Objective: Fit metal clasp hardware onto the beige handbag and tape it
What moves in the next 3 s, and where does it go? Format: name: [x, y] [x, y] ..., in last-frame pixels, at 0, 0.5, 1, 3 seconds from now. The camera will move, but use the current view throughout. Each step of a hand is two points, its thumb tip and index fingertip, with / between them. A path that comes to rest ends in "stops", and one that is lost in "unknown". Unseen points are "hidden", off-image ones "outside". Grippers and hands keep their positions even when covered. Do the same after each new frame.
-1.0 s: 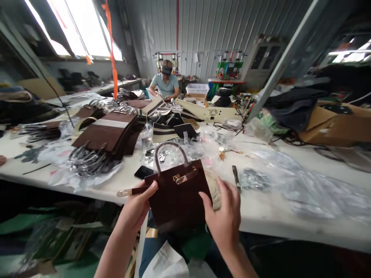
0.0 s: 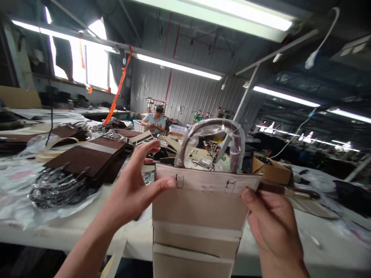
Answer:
brown and beige handbag panel with handle: [200, 224] [188, 231] [187, 239] [186, 234]
left hand: [175, 180]/[162, 146] [171, 230]/[170, 221] [166, 236]/[164, 238] [173, 211]/[170, 211]
right hand: [243, 188]/[235, 179] [217, 209]/[212, 203] [207, 226]/[205, 220] [197, 213]/[197, 215]

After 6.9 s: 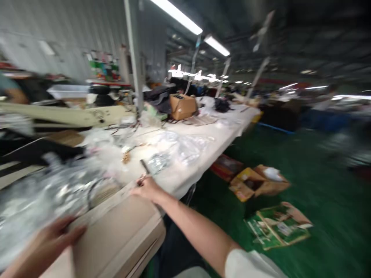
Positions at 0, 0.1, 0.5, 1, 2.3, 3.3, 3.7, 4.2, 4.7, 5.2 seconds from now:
brown and beige handbag panel with handle: [113, 236] [121, 242] [119, 238] [120, 237] [118, 240] [119, 237] [120, 237] [120, 236] [113, 240] [108, 232]
right hand: [126, 196]/[138, 194] [127, 195]/[135, 195] [125, 197]/[127, 198] [125, 197]/[127, 197] [126, 196]/[126, 195] [125, 197]/[127, 194] [125, 197]/[128, 194] [125, 196]/[128, 195] [127, 196]/[130, 196] [122, 199]/[122, 196]

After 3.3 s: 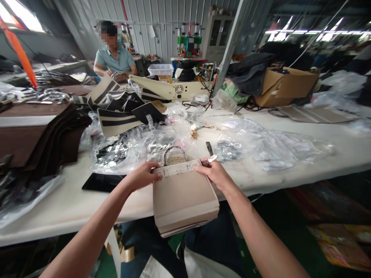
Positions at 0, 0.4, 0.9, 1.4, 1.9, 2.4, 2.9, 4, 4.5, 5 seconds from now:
brown and beige handbag panel with handle: [184, 195] [184, 195] [185, 195] [182, 195] [180, 188] [182, 198] [182, 196] [180, 199] [178, 198] [180, 201]
left hand: [162, 176]/[161, 175] [162, 177]/[162, 173] [161, 173]/[160, 169] [173, 173]/[172, 163] [172, 174]/[166, 154] [172, 180]/[175, 173] [175, 177]/[177, 174] [175, 182]/[180, 178] stops
right hand: [194, 168]/[194, 166] [194, 168]/[195, 166] [194, 167]/[194, 167] [199, 168]/[199, 169] [196, 169]/[193, 166] [196, 166]/[198, 166] [197, 166]/[200, 168] [186, 184]/[179, 177] stops

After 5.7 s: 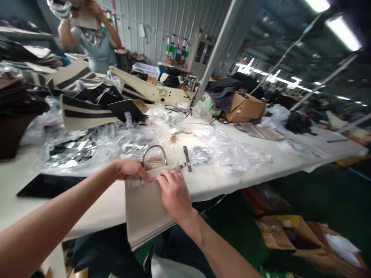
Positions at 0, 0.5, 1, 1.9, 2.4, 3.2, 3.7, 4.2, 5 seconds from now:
brown and beige handbag panel with handle: [152, 205] [162, 201] [160, 194] [159, 199] [160, 201] [157, 202] stops
small metal backing plate: hidden hidden hidden hidden [215, 149] [158, 176] [160, 174] [157, 178] [159, 179]
right hand: [161, 181]/[156, 181] [193, 166]/[189, 155] [214, 157]/[210, 158] [201, 154]/[198, 152] [211, 151]/[211, 151] [161, 177]/[158, 178] [163, 175]/[158, 174] [168, 180]/[155, 176] [167, 184]/[156, 182]

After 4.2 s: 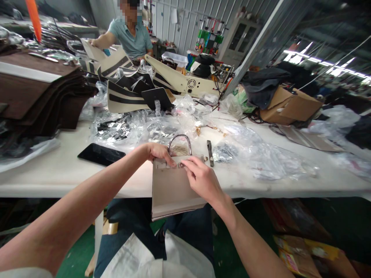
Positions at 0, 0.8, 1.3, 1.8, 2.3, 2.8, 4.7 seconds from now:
flat metal hand tool: [210, 153] [210, 153] [211, 156] [236, 161] [201, 160] [197, 162] [203, 159]
right hand: [191, 169]/[179, 163] [189, 172]/[179, 168] [204, 142]/[210, 141] [242, 141]/[237, 160] [207, 141]/[203, 163] [201, 143]/[199, 165] [213, 138]/[210, 160]

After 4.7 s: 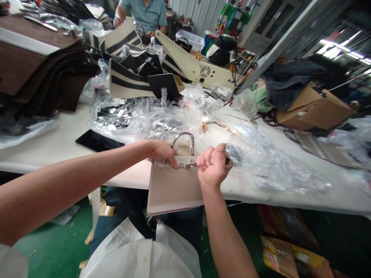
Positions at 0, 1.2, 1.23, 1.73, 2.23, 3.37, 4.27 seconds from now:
flat metal hand tool: [206, 163] [188, 152] [190, 151] [199, 168] [194, 152] [193, 164] [188, 171]
right hand: [221, 144]/[213, 166] [184, 118]/[193, 139] [187, 119]/[195, 140] [208, 148]/[202, 169] [208, 119]/[206, 145] [205, 140]/[199, 164] [199, 152]/[194, 172]

